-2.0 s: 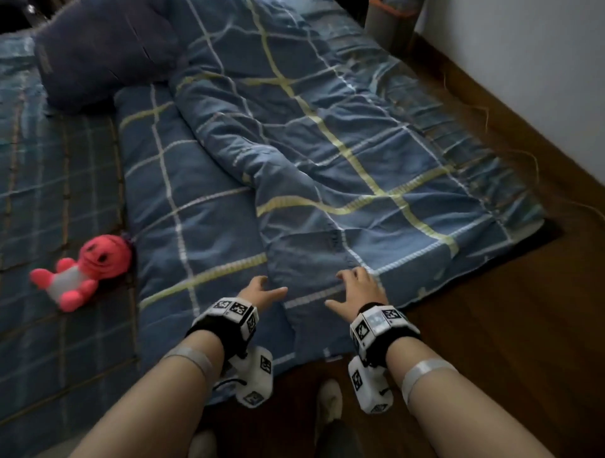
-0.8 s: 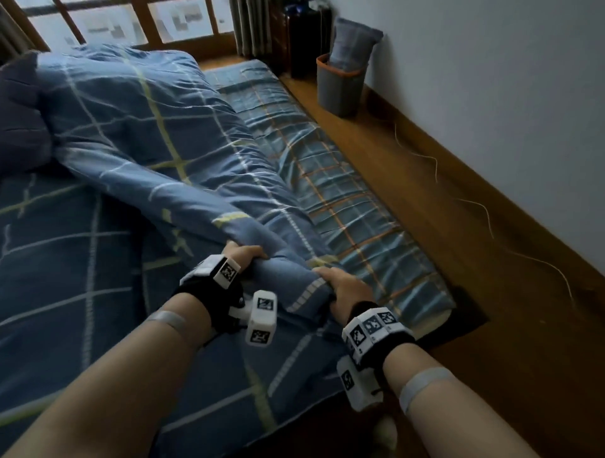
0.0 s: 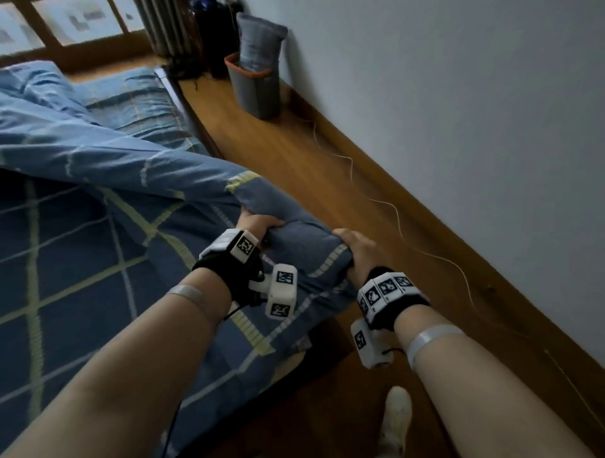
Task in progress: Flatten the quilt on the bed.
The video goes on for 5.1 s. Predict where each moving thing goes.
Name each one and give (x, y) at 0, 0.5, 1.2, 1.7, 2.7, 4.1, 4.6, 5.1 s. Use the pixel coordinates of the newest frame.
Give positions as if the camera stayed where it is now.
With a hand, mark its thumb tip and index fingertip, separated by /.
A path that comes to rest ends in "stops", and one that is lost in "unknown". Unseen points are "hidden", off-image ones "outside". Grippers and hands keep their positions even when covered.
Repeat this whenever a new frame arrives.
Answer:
blue checked quilt: (132, 236) (185, 217) (73, 146) (73, 146) (69, 47) (96, 69) (101, 44) (48, 261)
left hand: (283, 223)/(260, 204) (362, 196)/(336, 193) (269, 81)/(270, 83) (136, 87)/(137, 83) (145, 67)/(141, 60) (131, 68)/(122, 85) (140, 53)/(138, 65) (160, 15)/(162, 17)
right hand: (348, 262)/(330, 232) (410, 231)/(392, 223) (284, 72)/(289, 77) (174, 64)/(181, 67) (90, 55)/(89, 67) (134, 45)/(121, 49) (124, 40)/(104, 40) (158, 1)/(158, 8)

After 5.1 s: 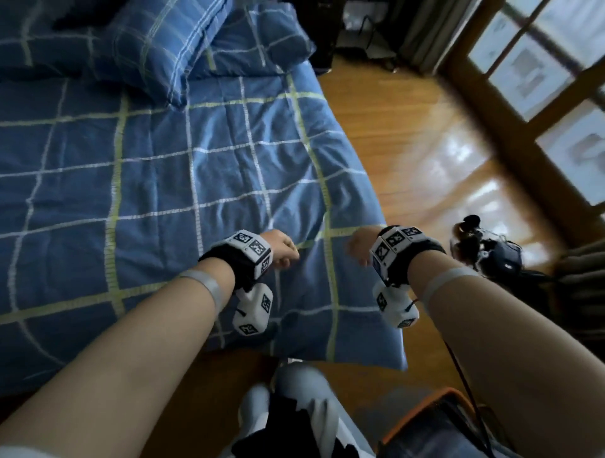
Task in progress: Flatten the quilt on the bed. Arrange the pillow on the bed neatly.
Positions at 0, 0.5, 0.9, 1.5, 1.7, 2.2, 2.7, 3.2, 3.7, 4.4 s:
blue plaid pillow: (161, 47) (161, 47) (161, 47) (161, 47) (161, 47) (161, 47) (161, 47) (157, 76) (140, 17) (176, 6)
left hand: (297, 255)/(297, 258) (391, 208)/(388, 211) (495, 152)/(496, 153) (442, 58)/(446, 56) (422, 37)/(426, 33) outside outside outside/(218, 22) outside (196, 20)/(180, 30)
right hand: (354, 254)/(356, 252) (422, 211)/(437, 218) (518, 160)/(529, 165) (465, 59)/(474, 61) (445, 35)/(450, 42) outside outside outside outside (209, 9)/(191, 6)

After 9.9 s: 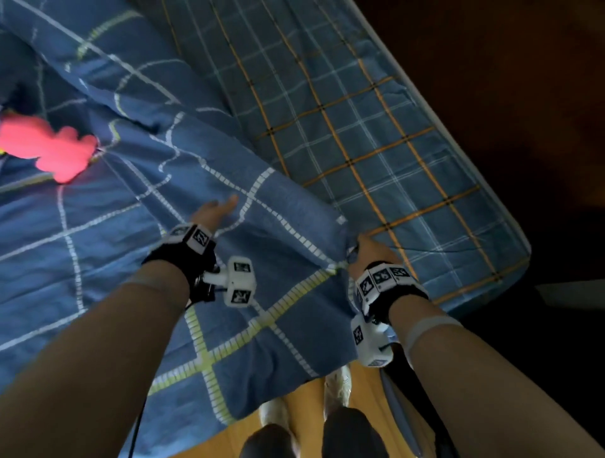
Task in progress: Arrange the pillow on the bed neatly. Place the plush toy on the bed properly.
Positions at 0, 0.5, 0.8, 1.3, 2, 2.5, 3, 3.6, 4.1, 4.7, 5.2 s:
blue checked quilt: (161, 217) (183, 234) (197, 233) (230, 171) (44, 86) stops
left hand: (236, 194)/(230, 205) (223, 167)/(212, 170) (220, 177)/(219, 168) (362, 188)/(360, 182) (253, 228)/(256, 234) outside unknown
right hand: (355, 255)/(358, 244) (331, 269)/(337, 242) (342, 224)/(344, 216) (408, 248)/(413, 250) (291, 192)/(297, 198) outside unknown

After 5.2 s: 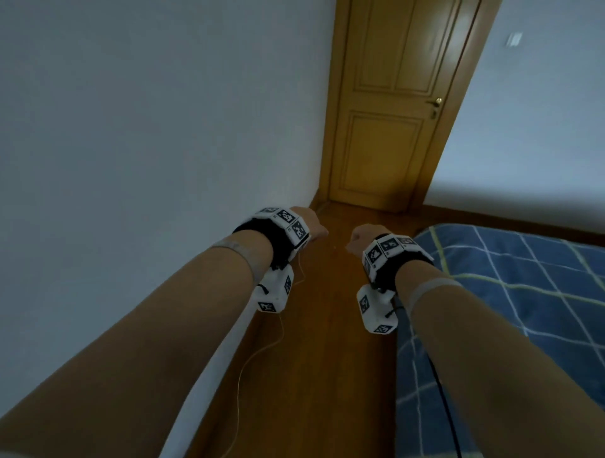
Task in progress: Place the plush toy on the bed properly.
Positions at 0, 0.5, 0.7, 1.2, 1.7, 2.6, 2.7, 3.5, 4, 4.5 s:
left hand: (326, 232)/(312, 239) (350, 154)/(343, 153) (359, 127)/(353, 126) (379, 112)/(374, 112) (431, 115)/(426, 117) (542, 130)/(536, 128) (560, 137)/(553, 134) outside outside outside
right hand: (349, 251)/(352, 250) (360, 157)/(363, 163) (367, 134)/(369, 138) (390, 115)/(392, 117) (438, 120)/(440, 124) (549, 136)/(553, 141) (566, 143)/(570, 148) outside outside outside

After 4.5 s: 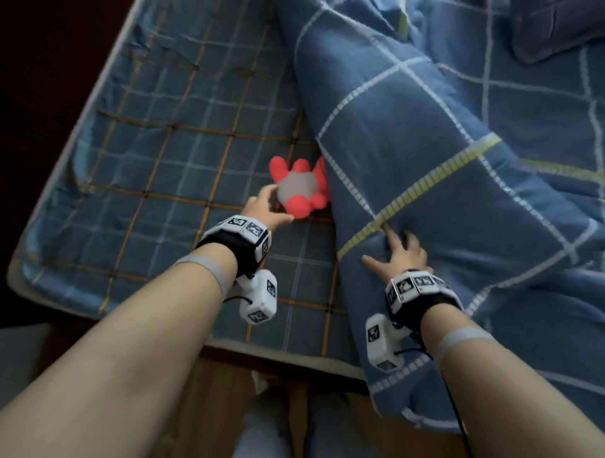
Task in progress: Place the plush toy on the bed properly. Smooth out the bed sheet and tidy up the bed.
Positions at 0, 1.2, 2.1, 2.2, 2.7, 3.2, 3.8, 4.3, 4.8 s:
blue checked quilt: (463, 189) (508, 198) (367, 220) (316, 226) (269, 236) (221, 270) (257, 294) (277, 310) (320, 319)
left hand: (294, 218)/(279, 187) (370, 189)/(366, 181) (146, 211)/(178, 158) (113, 245)/(126, 182) (116, 314)/(111, 307) (69, 332)/(64, 317) (194, 368)/(209, 333) (195, 357)/(213, 340) (236, 388)/(238, 363)
right hand: (364, 257)/(385, 225) (452, 289)/(495, 273) (208, 286)/(209, 227) (164, 302)/(161, 258) (206, 364)/(212, 330) (208, 355)/(212, 330) (254, 394)/(255, 341) (296, 371)/(291, 348) (317, 424)/(319, 385)

